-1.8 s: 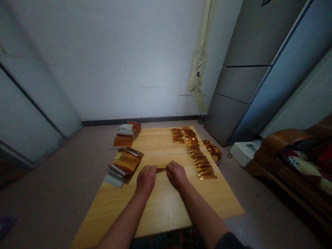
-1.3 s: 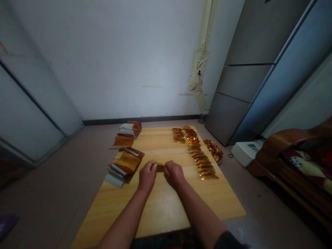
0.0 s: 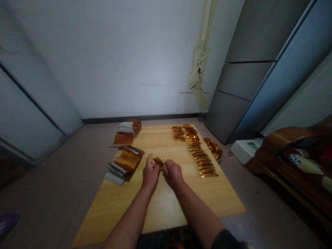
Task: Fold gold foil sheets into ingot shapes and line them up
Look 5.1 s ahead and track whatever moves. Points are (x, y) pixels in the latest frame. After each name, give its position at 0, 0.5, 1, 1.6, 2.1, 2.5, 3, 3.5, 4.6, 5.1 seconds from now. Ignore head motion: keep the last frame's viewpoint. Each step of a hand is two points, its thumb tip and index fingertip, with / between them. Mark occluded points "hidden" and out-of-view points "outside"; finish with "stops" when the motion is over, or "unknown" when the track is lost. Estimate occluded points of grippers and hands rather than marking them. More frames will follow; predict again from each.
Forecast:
folded gold foil ingot: (159, 163) (160, 164) (161, 164) (161, 161) (172, 149) (179, 143) stops
gold foil sheet with white back: (128, 159) (128, 159) (128, 159) (128, 159) (128, 159) (128, 159) (128, 159) (128, 159) (127, 158) (139, 158)
left hand: (158, 165)/(152, 153) (161, 167)/(153, 154) (162, 168)/(153, 154) (163, 164)/(152, 151) (166, 166)/(154, 152) (164, 170)/(158, 155) (164, 170)/(159, 156) (163, 171)/(160, 157) (133, 168)/(133, 172) unknown
right hand: (166, 165)/(165, 168) (164, 165)/(164, 166) (165, 163)/(165, 166) (168, 163)/(166, 164) (178, 149)/(178, 152) (185, 142)/(185, 143) (185, 142)/(184, 142) (184, 140)/(183, 141) (172, 165)/(171, 166) (172, 164)/(171, 166)

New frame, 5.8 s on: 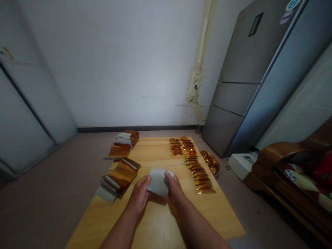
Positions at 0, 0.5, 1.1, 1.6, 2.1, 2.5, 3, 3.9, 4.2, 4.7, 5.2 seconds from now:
gold foil sheet with white back: (159, 183) (162, 189) (159, 190) (160, 189) (161, 181) stops
right hand: (166, 172)/(161, 173) (165, 176)/(164, 166) (162, 188)/(161, 182) (165, 199)/(165, 200) (166, 184)/(165, 175) (166, 175)/(165, 169) (165, 173)/(164, 172) (166, 172)/(165, 173) stops

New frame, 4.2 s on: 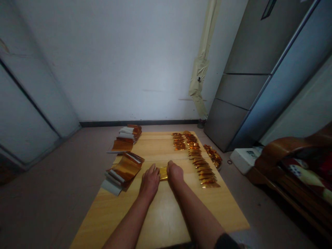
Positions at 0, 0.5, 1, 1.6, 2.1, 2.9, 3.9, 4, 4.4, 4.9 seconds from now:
right hand: (170, 166)/(169, 167) (170, 167)/(169, 166) (170, 168)/(170, 166) (168, 177)/(166, 178) (167, 177)/(166, 178) (170, 176)/(165, 174) (170, 179)/(164, 178) (169, 180)/(164, 178) (169, 180)/(165, 179) (174, 174)/(172, 172)

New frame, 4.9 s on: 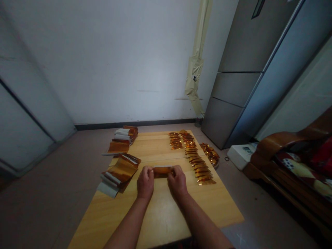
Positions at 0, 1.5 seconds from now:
gold foil sheet with white back: (161, 172) (166, 180)
left hand: (151, 170)/(152, 171) (154, 192)/(161, 187)
right hand: (171, 173)/(168, 171) (178, 188)/(173, 186)

